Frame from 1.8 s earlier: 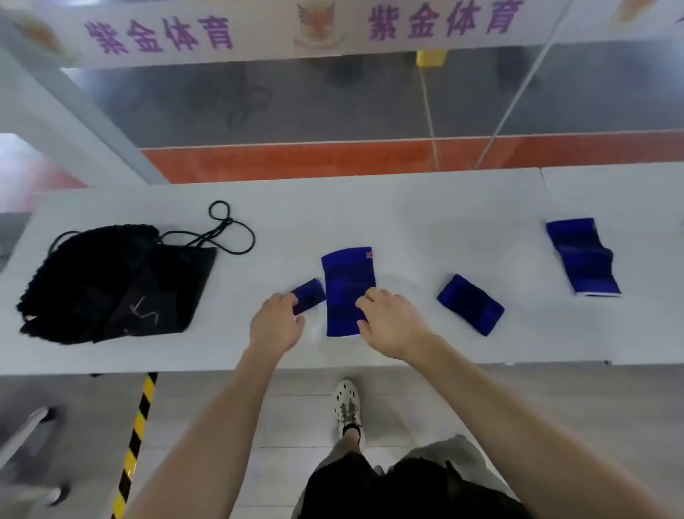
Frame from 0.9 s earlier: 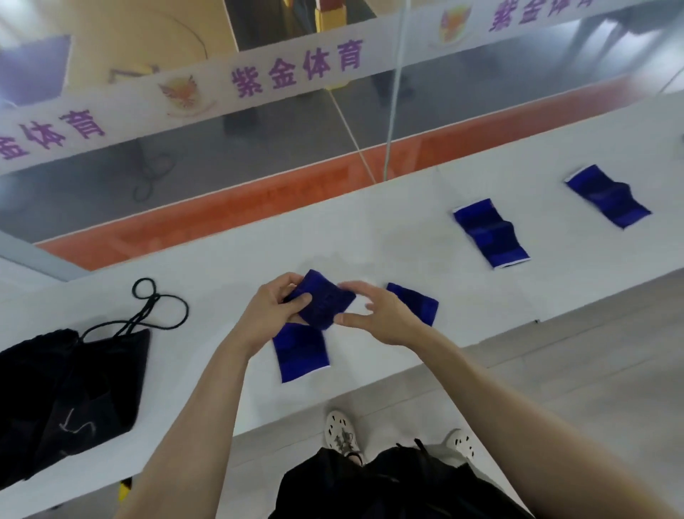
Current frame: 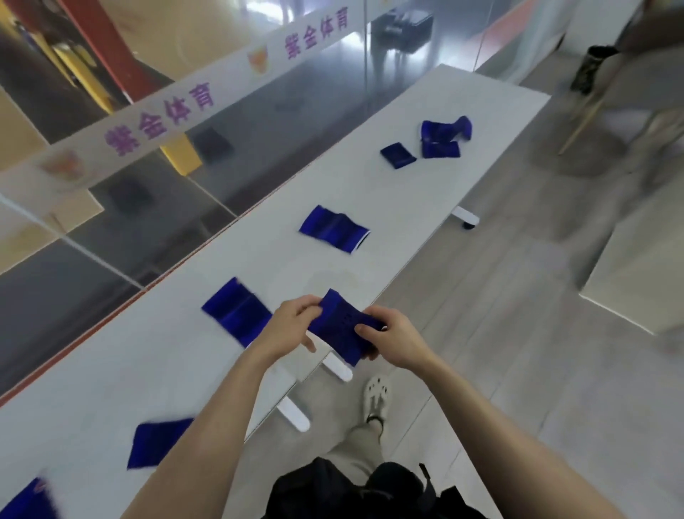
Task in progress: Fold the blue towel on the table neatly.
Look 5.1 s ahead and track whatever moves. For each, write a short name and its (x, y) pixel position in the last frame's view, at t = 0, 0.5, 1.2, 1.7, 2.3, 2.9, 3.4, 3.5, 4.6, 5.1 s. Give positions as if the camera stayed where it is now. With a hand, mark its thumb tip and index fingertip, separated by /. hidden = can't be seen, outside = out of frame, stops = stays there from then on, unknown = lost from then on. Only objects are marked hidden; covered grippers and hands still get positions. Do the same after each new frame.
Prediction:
small blue cloth band: (345, 326) (407, 197) (384, 160) (356, 183) (339, 187) (335, 193) (352, 204) (349, 212) (152, 441) (37, 503)
small blue cloth band: (398, 155) (398, 155) (398, 155) (383, 159) (337, 189) (336, 193) (348, 208) (345, 215) (155, 435) (43, 497)
left hand: (316, 311)/(333, 310) (381, 200)/(394, 192) (364, 167)/(367, 162) (341, 194)/(340, 190) (318, 191)/(326, 191) (318, 210)/(325, 200) (327, 219)/(332, 207) (326, 227)/(330, 216) (141, 431)/(143, 408) outside
right hand: (362, 327)/(357, 330) (420, 203)/(417, 206) (404, 151)/(413, 154) (382, 161)/(389, 162) (342, 182)/(347, 189) (341, 190)/(338, 180) (351, 202)/(348, 201) (345, 206)/(346, 205) (149, 421)/(167, 408) (89, 438)/(80, 441)

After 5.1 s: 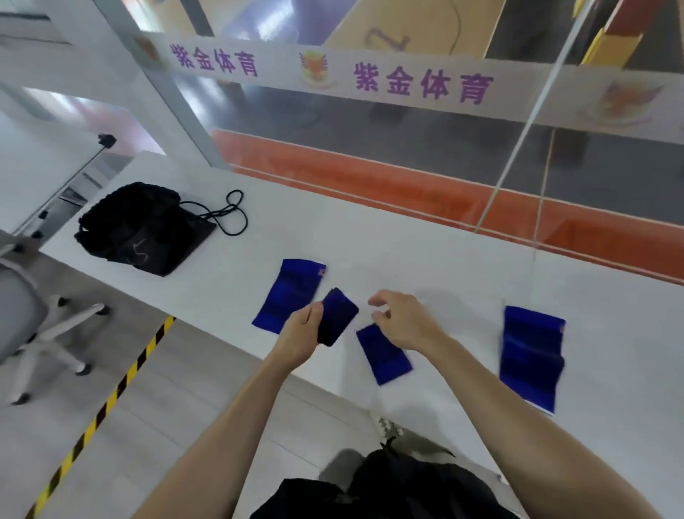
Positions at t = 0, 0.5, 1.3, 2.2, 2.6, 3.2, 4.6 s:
small blue cloth band: (335, 317) (260, 284) (282, 261) stops
small blue cloth band: (337, 315) (262, 283) (284, 260) stops
small blue cloth band: (384, 353) (384, 353) (384, 353) (401, 370) (500, 362) outside outside
long blue white-edged cloth sleeve: (290, 295) (290, 295) (315, 303) stops
left hand: (317, 306)/(319, 327) (252, 286)/(252, 281) (282, 277)/(284, 261) (396, 363)/(392, 352) (497, 350)/(498, 345) outside outside
right hand: (377, 309)/(369, 299) (307, 302)/(314, 287) (326, 298)/(341, 289) (463, 435)/(470, 431) (554, 472)/(555, 468) outside outside

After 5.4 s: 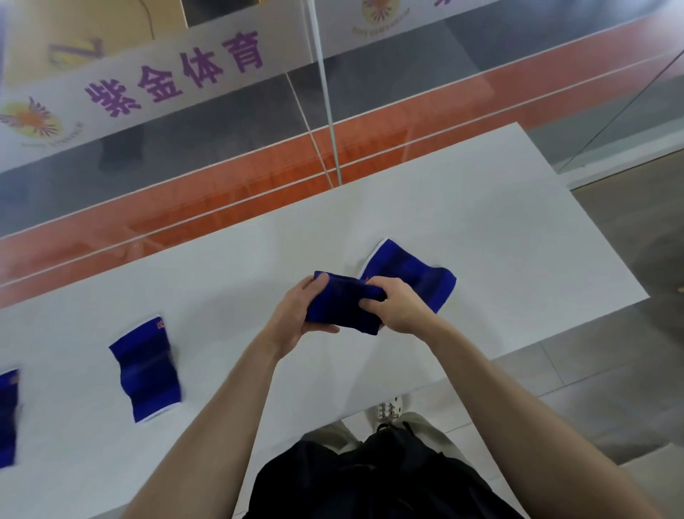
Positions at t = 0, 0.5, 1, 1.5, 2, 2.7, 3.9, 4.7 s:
small blue cloth band: (339, 303) (298, 339) (132, 424) outside outside outside outside outside
small blue cloth band: (349, 303) (304, 335) (148, 413) (3, 485) outside outside outside outside
left hand: (326, 277)/(339, 285) (288, 308)/(289, 318) (126, 408)/(103, 409) (8, 475)/outside outside outside outside outside
right hand: (364, 300)/(360, 298) (312, 331)/(317, 325) (150, 394)/(164, 388) (2, 466)/outside outside outside outside outside

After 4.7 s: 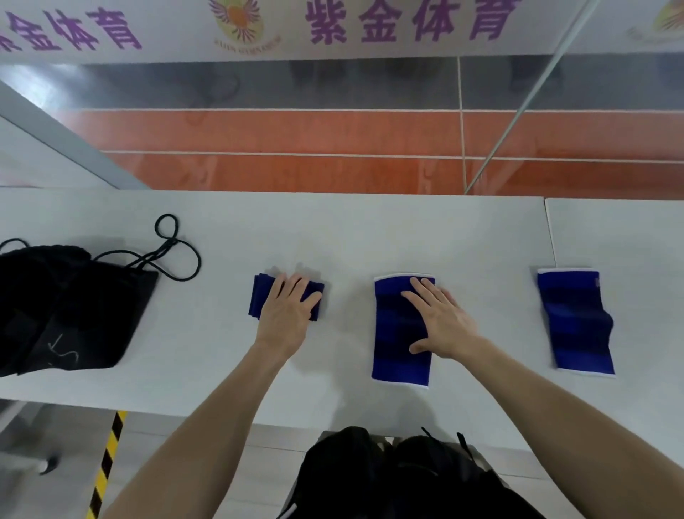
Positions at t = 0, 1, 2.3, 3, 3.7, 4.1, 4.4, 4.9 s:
long blue white-edged cloth sleeve: (403, 330) (460, 358) (585, 334) (646, 358) (662, 373) (648, 363) (585, 348) (399, 324)
long blue white-edged cloth sleeve: (576, 321) (567, 318) (573, 337) (626, 358) (636, 367) (625, 359) (570, 346) (395, 325)
left hand: (299, 319)/(309, 298) (456, 337)/(430, 299) (526, 310)/(515, 288) (581, 335)/(601, 316) (587, 352)/(585, 324) (581, 329)/(567, 292) (505, 345)/(484, 311) (334, 336)/(333, 328)
right hand: (407, 348)/(406, 285) (569, 362)/(619, 348) (602, 352)/(610, 351) (622, 357)/(614, 332) (637, 356)/(652, 349) (608, 332)/(626, 326) (544, 326)/(555, 314) (398, 315)/(406, 295)

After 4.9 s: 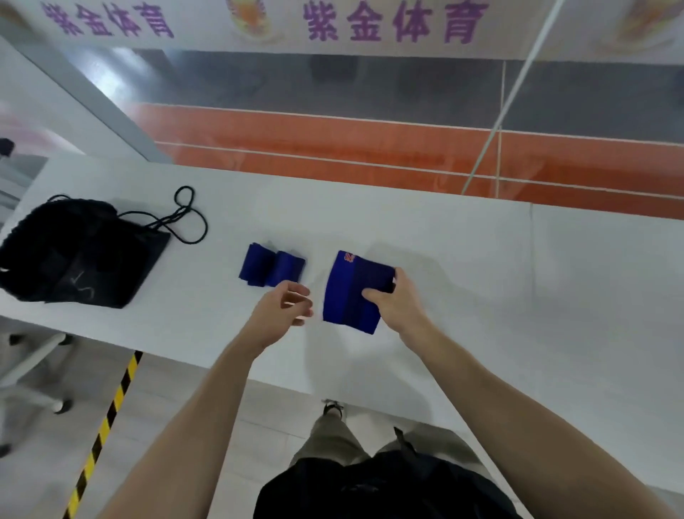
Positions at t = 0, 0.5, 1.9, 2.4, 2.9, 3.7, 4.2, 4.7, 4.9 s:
long blue white-edged cloth sleeve: (357, 291) (341, 278) (344, 302) hidden hidden hidden hidden hidden hidden
long blue white-edged cloth sleeve: (356, 293) (338, 279) (342, 303) hidden hidden hidden hidden hidden hidden
left hand: (307, 303)/(308, 296) (277, 300)/(291, 279) (521, 401)/(524, 384) outside outside outside outside outside outside
right hand: (367, 291)/(378, 275) (336, 309)/(341, 284) (639, 518)/(637, 502) outside outside outside outside outside outside

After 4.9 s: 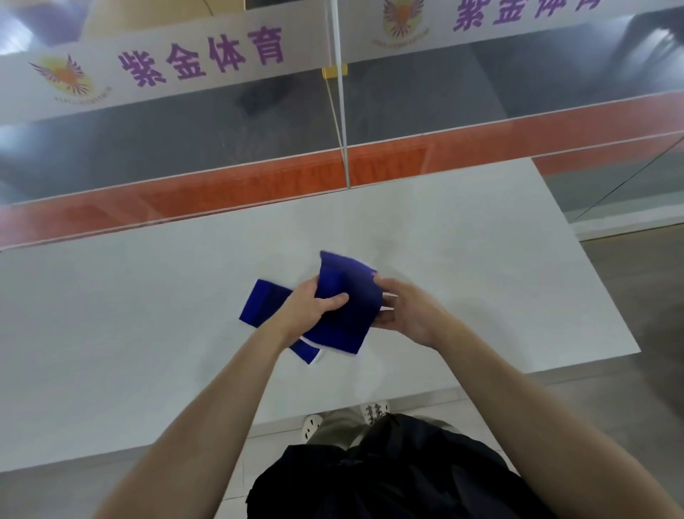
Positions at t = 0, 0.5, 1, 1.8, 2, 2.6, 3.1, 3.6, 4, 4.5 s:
long blue white-edged cloth sleeve: (279, 317) (279, 317) (279, 317) (285, 322) (287, 321) (285, 331) (255, 298) (235, 305) (215, 333) (149, 399)
long blue white-edged cloth sleeve: (345, 303) (295, 274) (278, 296) (290, 320) (292, 319) (289, 331) (266, 300) (248, 302) (229, 329) (165, 389)
left hand: (349, 292)/(350, 283) (266, 301)/(259, 300) (242, 278)/(242, 277) (254, 301)/(250, 295) (257, 295)/(254, 291) (276, 311)/(293, 306) (241, 299)/(266, 295) (216, 296)/(238, 289) (195, 333)/(212, 336) (125, 396)/(141, 380)
right hand: (371, 288)/(361, 289) (340, 275)/(347, 291) (319, 310)/(319, 287) (329, 346)/(341, 337) (334, 346)/(345, 335) (339, 331)/(338, 325) (272, 317)/(300, 281) (268, 298)/(290, 287) (222, 349)/(244, 301) (181, 381)/(189, 379)

